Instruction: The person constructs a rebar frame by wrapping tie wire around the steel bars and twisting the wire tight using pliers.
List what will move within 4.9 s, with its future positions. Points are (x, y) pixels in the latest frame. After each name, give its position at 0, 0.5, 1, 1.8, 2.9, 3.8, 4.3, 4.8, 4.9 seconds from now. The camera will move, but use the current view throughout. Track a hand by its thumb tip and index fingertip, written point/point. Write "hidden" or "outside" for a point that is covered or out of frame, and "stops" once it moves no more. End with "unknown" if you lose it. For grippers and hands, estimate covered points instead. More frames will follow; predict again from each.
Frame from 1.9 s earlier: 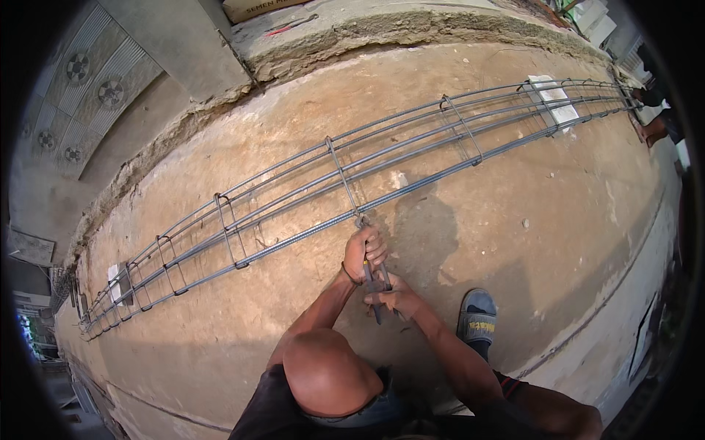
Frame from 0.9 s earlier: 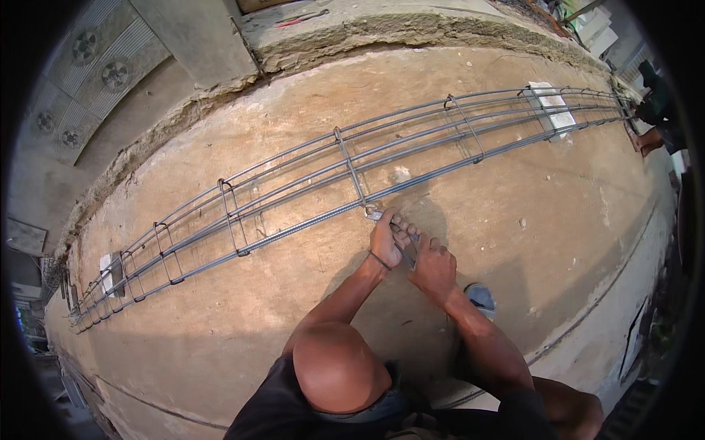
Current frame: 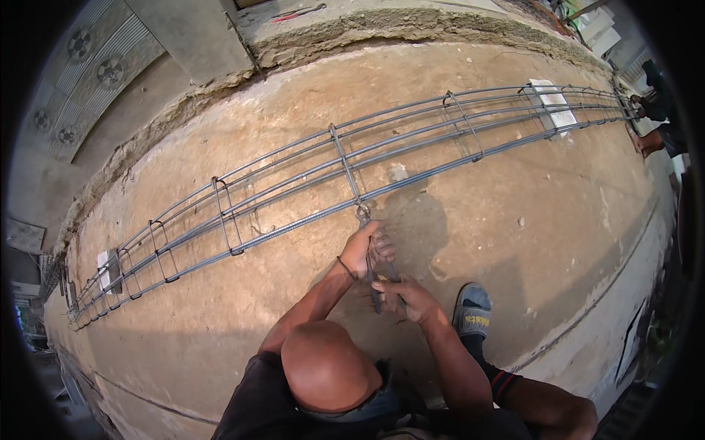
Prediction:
steel pincer pliers: (376, 258) (377, 251) (374, 249) (457, 224) (465, 226) stops
thin tie wire: hidden hidden hidden (361, 238) (579, 181) (487, 175) (482, 170) (476, 164) (475, 164)
left hand: (381, 220)/(373, 236) (385, 224)/(387, 235) (373, 208)/(389, 223) (367, 236)/(371, 234) (576, 170)/(569, 177) (475, 142)/(469, 132) (481, 134)/(488, 126) (473, 152)/(467, 151) (468, 153)/(464, 153)
right hand: (374, 283)/(378, 280) (369, 292)/(390, 269) (377, 287)/(394, 269) (439, 254)/(455, 248) (588, 190)/(583, 187) (496, 197)/(489, 193) (491, 186)/(487, 178) (471, 167)/(467, 163) (471, 165)/(467, 159)

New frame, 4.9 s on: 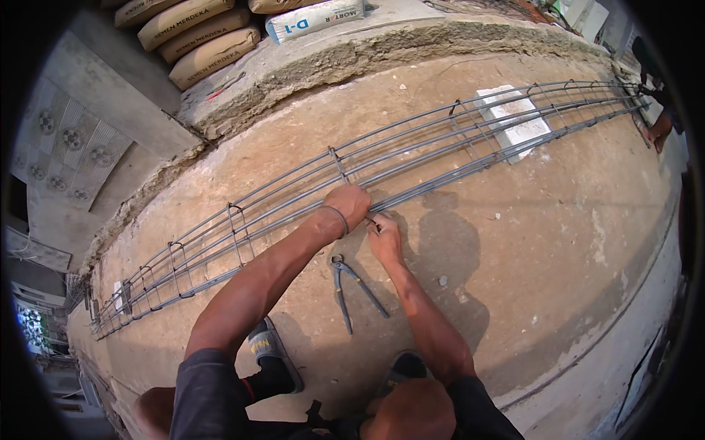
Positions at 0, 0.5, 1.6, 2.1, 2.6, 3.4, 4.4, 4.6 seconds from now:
steel pincer pliers: (352, 289) (352, 289) (352, 289) (352, 289) (352, 289) (352, 289) (352, 289) (352, 305)
thin tie wire: (371, 220) (351, 225) (355, 225) (340, 226) (351, 217) (343, 214) (361, 222) (356, 224)
left hand: (355, 211)/(353, 212) (339, 237)/(343, 227) (347, 222)/(346, 221) (341, 214)/(344, 219) (336, 219)/(340, 217) (336, 212)/(337, 216) (368, 225)/(360, 221) (360, 232)/(347, 223)
right hand: (369, 221)/(367, 215) (359, 223)/(366, 222) (360, 223)/(357, 229) (341, 235)/(345, 230) (359, 213)/(359, 219) (347, 221)/(349, 223) (350, 298)/(359, 284) (355, 294)/(360, 286)

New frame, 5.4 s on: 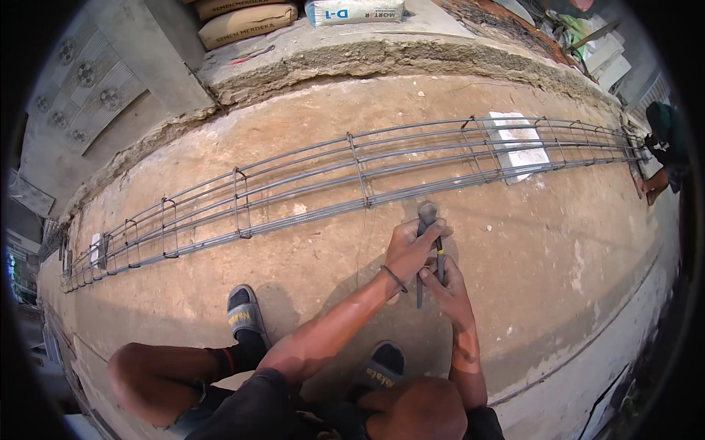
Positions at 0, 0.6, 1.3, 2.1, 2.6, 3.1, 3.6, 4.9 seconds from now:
steel pincer pliers: (430, 251) (383, 240) (379, 238) (383, 236) (409, 210) (403, 223) (398, 232) (431, 277)
thin tie wire: (364, 208) (367, 210) (364, 207) (383, 262) hidden hidden hidden hidden
left hand: (438, 224)/(439, 229) (368, 215)/(366, 214) (365, 211)/(358, 213) (379, 208)/(385, 218) (396, 190)/(402, 194) (397, 201)/(396, 213) (397, 207)/(395, 218) (408, 255)/(412, 255)
right hand: (420, 275)/(423, 269) (393, 260)/(377, 242) (394, 255)/(374, 238) (393, 256)/(390, 247) (418, 220)/(415, 208) (420, 256)/(420, 234) (403, 266)/(412, 254) (407, 308)/(414, 291)

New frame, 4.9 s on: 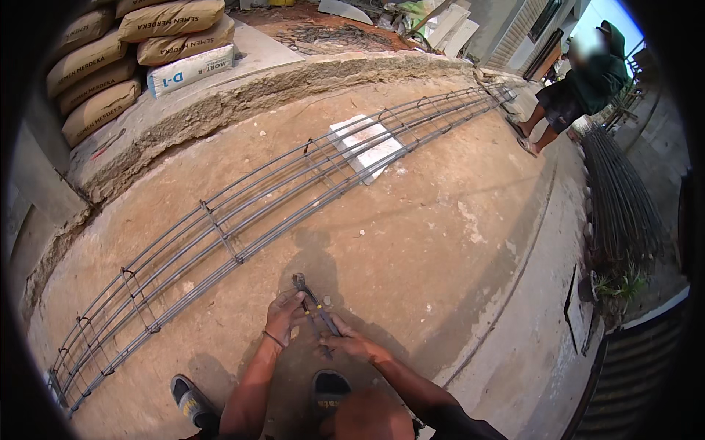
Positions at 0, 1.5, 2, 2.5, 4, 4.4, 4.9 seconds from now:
steel pincer pliers: (314, 309) outside hidden hidden (663, 174) (648, 174) (632, 376)
left hand: (296, 295)/(301, 293) (78, 388)/(101, 418) unknown
right hand: (318, 340)/(318, 322) outside unknown

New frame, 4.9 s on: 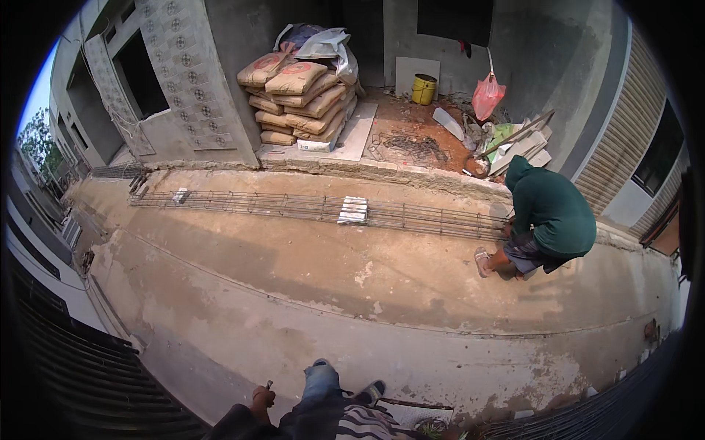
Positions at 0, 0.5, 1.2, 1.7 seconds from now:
steel pincer pliers: (268, 388) (276, 392) (249, 414) (271, 310)
left hand: (274, 394)/(272, 399) (283, 400)/(278, 397) (256, 418)/(253, 418) (278, 306)/(273, 302)
right hand: (435, 431)/(436, 429) (403, 352)/(402, 356) (398, 412)/(399, 415) (395, 320)/(393, 321)

